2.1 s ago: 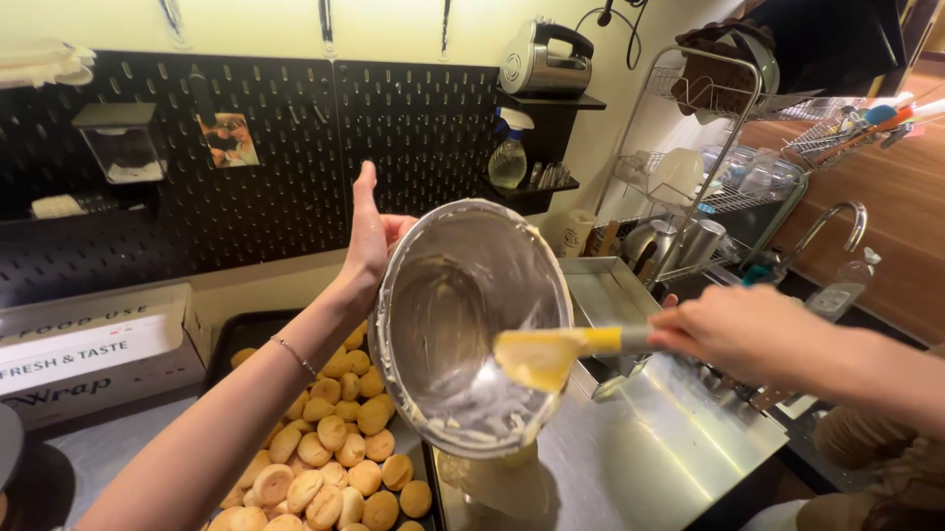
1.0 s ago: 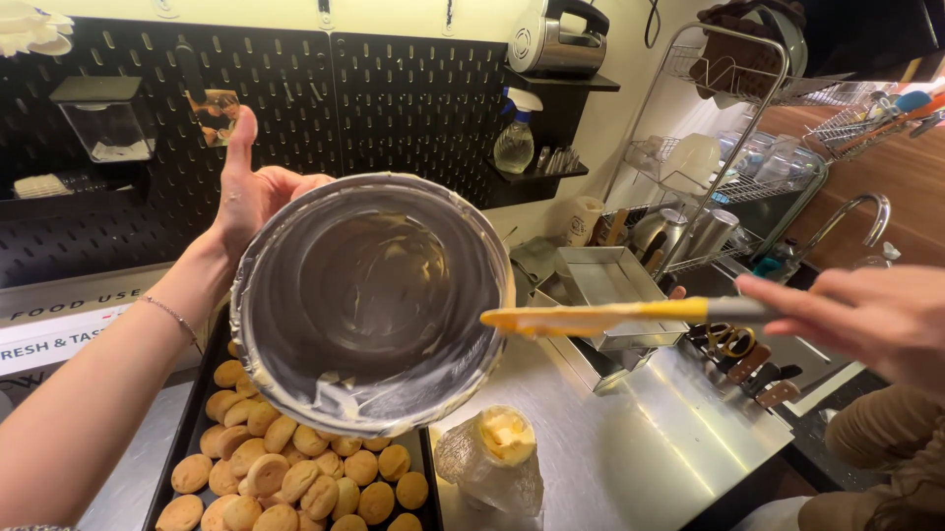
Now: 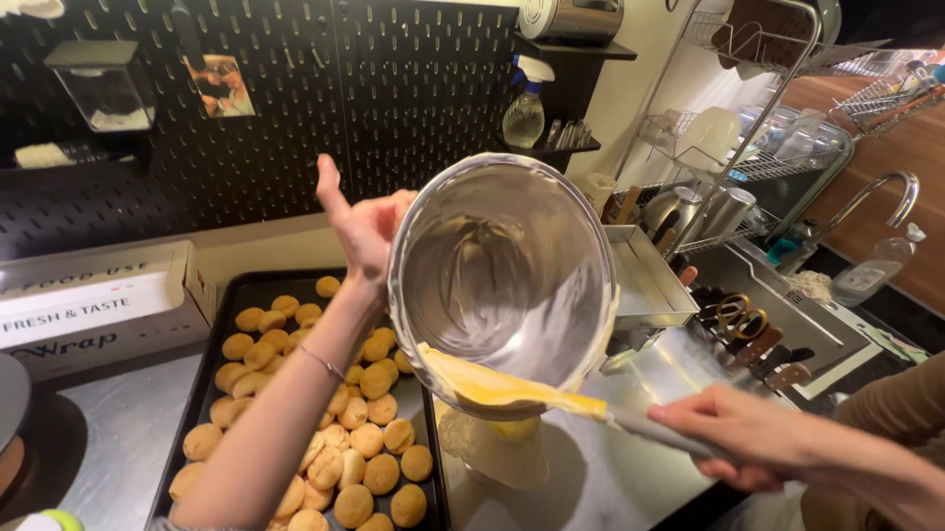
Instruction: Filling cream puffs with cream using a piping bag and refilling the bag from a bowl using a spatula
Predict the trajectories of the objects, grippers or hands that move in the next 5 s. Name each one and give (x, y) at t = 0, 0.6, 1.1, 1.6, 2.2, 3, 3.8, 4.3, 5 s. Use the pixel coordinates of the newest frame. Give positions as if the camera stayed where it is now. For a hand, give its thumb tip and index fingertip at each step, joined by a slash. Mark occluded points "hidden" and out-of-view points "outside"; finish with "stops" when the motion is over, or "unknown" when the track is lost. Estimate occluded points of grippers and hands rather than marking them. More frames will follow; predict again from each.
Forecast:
steel mixing bowl: (502, 288) (444, 164) (418, 177) (493, 227) (399, 237) (495, 321) (488, 312) stops
yellow spatula with grey handle: (569, 401) (536, 321) (675, 321) (617, 376) (580, 464) (654, 392) (514, 342) stops
clear piping bag of cream: (499, 445) (499, 445) (499, 445) (499, 445) (499, 445) (499, 445) (499, 445) (510, 402) (541, 216)
left hand: (323, 165)/(382, 231) (255, 256)/(357, 252) (220, 268)/(338, 274) (298, 321)/(420, 314) (244, 310)/(319, 309) (386, 328)/(397, 332) (425, 430)/(457, 430) (447, 378)/(469, 369) (533, 211)/(512, 243)
right hand: (651, 410)/(686, 446) (655, 383)/(633, 351) (780, 414)/(764, 357) (704, 384)/(678, 417) outside/(630, 513) (696, 454)/(706, 430) (569, 501)/(527, 511) (577, 389)/(557, 378) (603, 241)/(603, 229)

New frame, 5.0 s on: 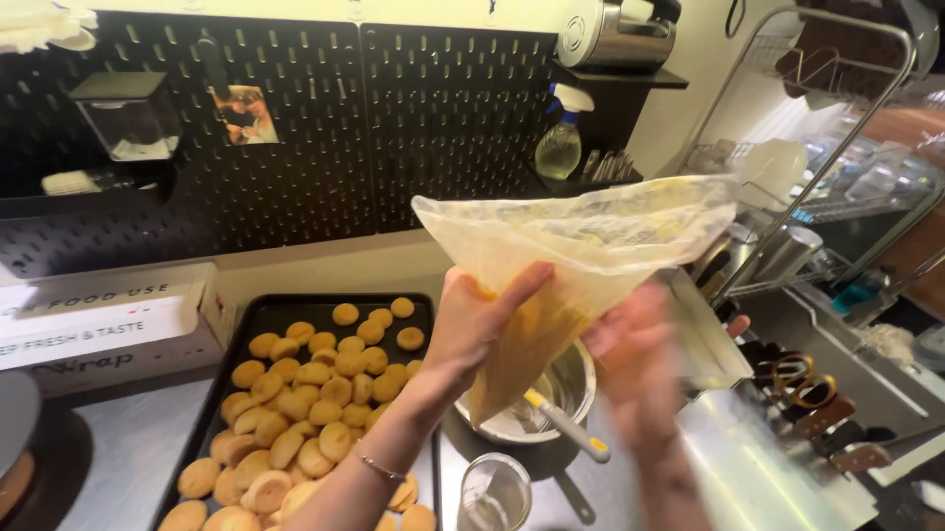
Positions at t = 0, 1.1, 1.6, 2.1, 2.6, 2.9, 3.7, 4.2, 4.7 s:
clear piping bag of cream: (554, 288) (561, 344) (589, 378) (613, 381) (412, 468) outside (593, 415) (538, 401) (528, 400)
round golden cream puff: hidden hidden hidden (398, 362) (298, 517) outside outside outside outside
left hand: (550, 271)/(523, 306) (618, 345)/(582, 317) (365, 359)/(370, 365) (402, 368)/(388, 353) outside/(293, 502) outside outside outside outside
right hand: (632, 310)/(632, 295) (540, 330)/(543, 324) (596, 359)/(589, 357) (646, 354)/(638, 362) (477, 415)/(455, 426) (422, 502)/(400, 505) (632, 386)/(628, 386) (576, 360)/(573, 367) (562, 362)/(561, 367)

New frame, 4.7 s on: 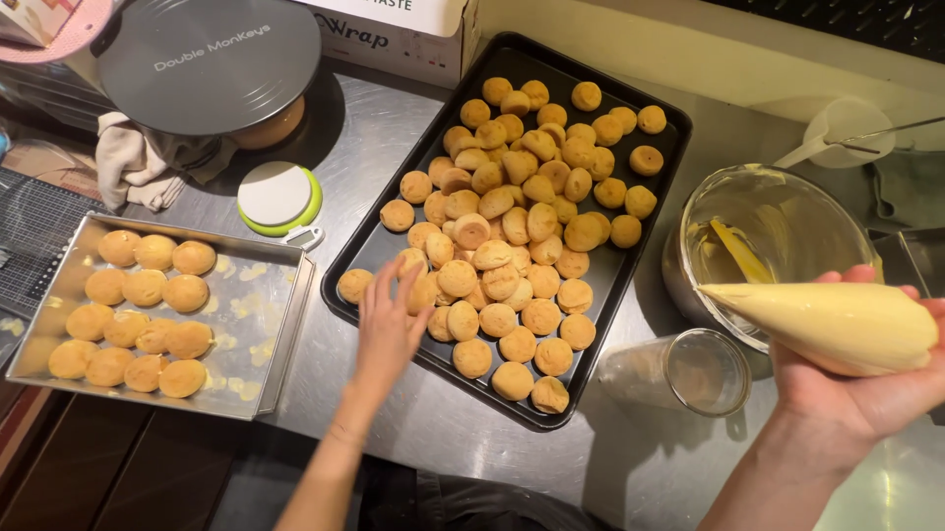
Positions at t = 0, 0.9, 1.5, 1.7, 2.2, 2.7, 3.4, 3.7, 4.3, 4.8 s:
clear piping bag of cream: (849, 326) (762, 290) (779, 291) (778, 291) (801, 303) (758, 275) (425, 268) (406, 258) (401, 246) (440, 251)
round golden cream puff: hidden hidden hidden hidden (545, 206) (499, 233) (234, 276) (201, 261) (163, 250) (144, 262)
left hand: (437, 310)/(422, 268) (528, 268)/(516, 198) (485, 255)/(493, 209) (478, 301)/(487, 252) (542, 253)/(557, 238) (476, 248)/(498, 237) (320, 278)/(354, 266) (297, 270)/(337, 257) (276, 262)/(331, 257) (276, 267)/(336, 262)
right hand: (936, 309)/(928, 315) (836, 266)/(825, 270) (853, 269)/(837, 274) (853, 269)/(840, 275) (882, 281)/(867, 287) (862, 259)/(821, 259) (511, 215)/(460, 258) (494, 197)/(440, 265) (488, 179)/(442, 244) (528, 181)/(491, 248)

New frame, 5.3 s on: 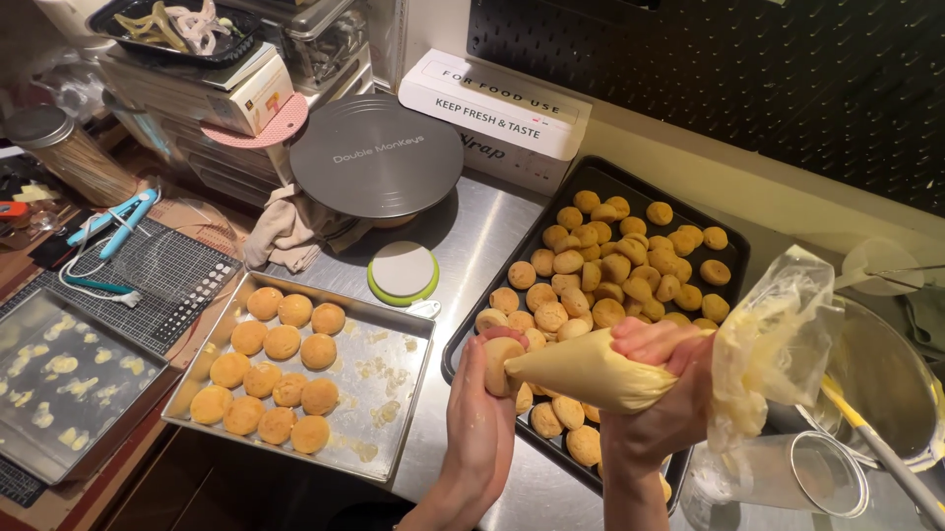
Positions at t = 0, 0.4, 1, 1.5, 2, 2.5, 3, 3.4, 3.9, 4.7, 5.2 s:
clear piping bag of cream: (642, 369) (632, 369) (540, 342) (653, 382) (786, 455) (884, 441) (897, 422) (839, 374) (666, 399) (601, 396) (618, 369)
round golden cream puff: (502, 366) (489, 365) (398, 343) (336, 339) (347, 363) stops
round golden cream puff: hidden hidden hidden hidden hidden hidden (678, 278) (591, 329) (485, 356) (464, 361) (475, 344)
left hand: (469, 339)/(513, 342) (459, 345)/(495, 331) (371, 329)/(408, 314) (357, 348)/(350, 324) (361, 382)/(347, 349) (604, 301)/(596, 287) (688, 292)/(678, 267) (577, 329)/(584, 320) (469, 361)/(486, 340) (439, 363)/(466, 346) (451, 349)/(478, 327)
right hand: (712, 338)/(669, 373) (708, 341)/(655, 371) (597, 313)/(571, 317) (752, 374)/(708, 384) (917, 462)/(858, 457) outside outside outside/(901, 376) (796, 423)/(723, 410) (753, 410)/(668, 414) (770, 368)/(689, 382)

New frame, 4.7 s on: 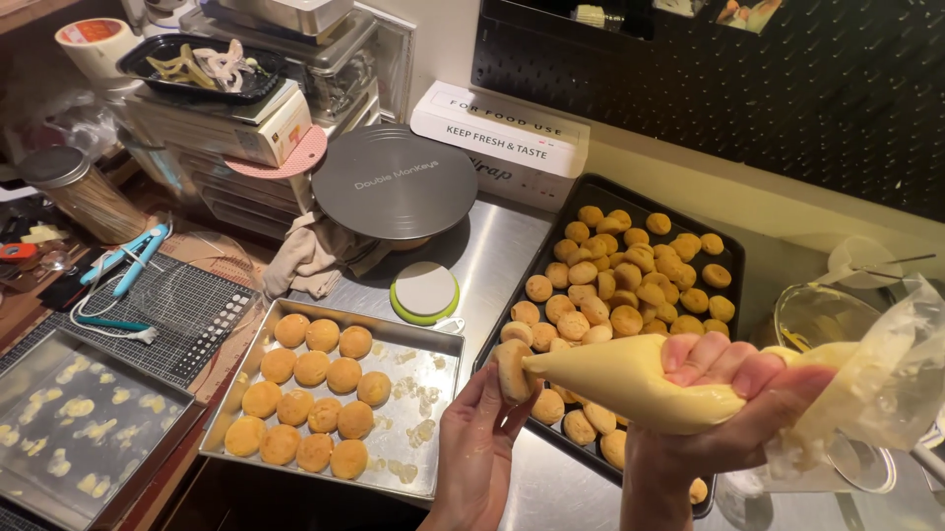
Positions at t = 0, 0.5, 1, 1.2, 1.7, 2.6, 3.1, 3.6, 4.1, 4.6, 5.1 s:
clear piping bag of cream: (672, 382) (682, 357) (688, 341) (692, 339) (673, 326) (675, 330) (688, 319) (679, 336) outside outside outside
round golden cream puff: (514, 369) (524, 352) (530, 345) (535, 343) (528, 340) (537, 337) (540, 332) (495, 312) (762, 321) (763, 321) hidden
left hand: (492, 371)/(512, 355) (504, 357)/(522, 336) (513, 345)/(535, 332) (519, 345)/(540, 337) (505, 330)/(527, 303) (518, 332)/(533, 301) (561, 356)/(530, 300) (521, 332)/(494, 286) (774, 336)/(760, 313) (770, 338)/(769, 309) (737, 311)/(766, 303)
right hand: (824, 377)/(736, 393) (831, 340)/(749, 363) (834, 322)/(757, 343) (832, 322)/(760, 337) (787, 311)/(725, 320) (806, 313)/(739, 324) (806, 309)/(743, 308) (795, 310)/(752, 311) outside outside outside

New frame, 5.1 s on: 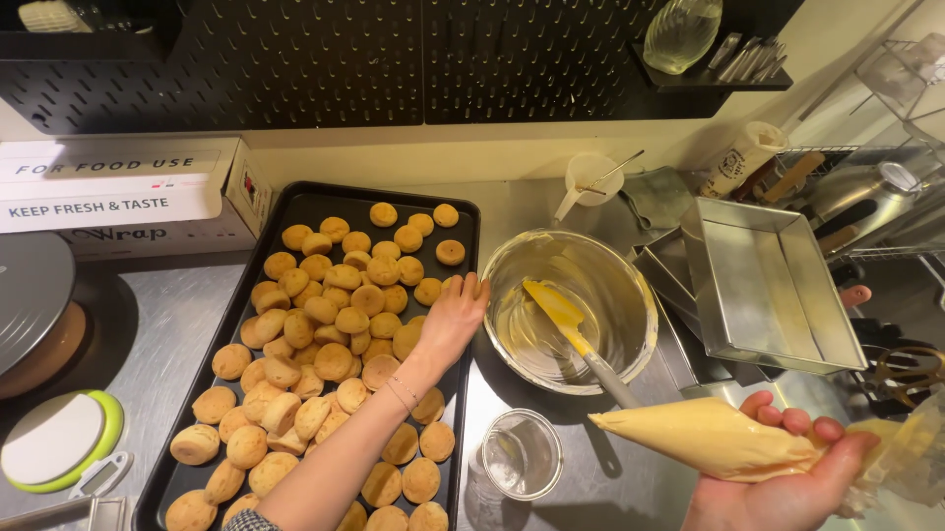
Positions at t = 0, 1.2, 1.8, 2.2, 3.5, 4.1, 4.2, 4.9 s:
clear piping bag of cream: (738, 440) (499, 367) hidden hidden (632, 363) (613, 382) (615, 395) (607, 382)
round golden cream puff: hidden hidden hidden hidden (330, 312) (393, 384) (399, 406) hidden
left hand: (459, 298)/(481, 280) outside outside (43, 493)/(95, 468) (375, 331)/(360, 313) (386, 388)/(392, 368) (421, 428)/(416, 420) (344, 327)/(337, 304)
right hand: (873, 440)/(820, 438) (546, 361)/(549, 319) unknown

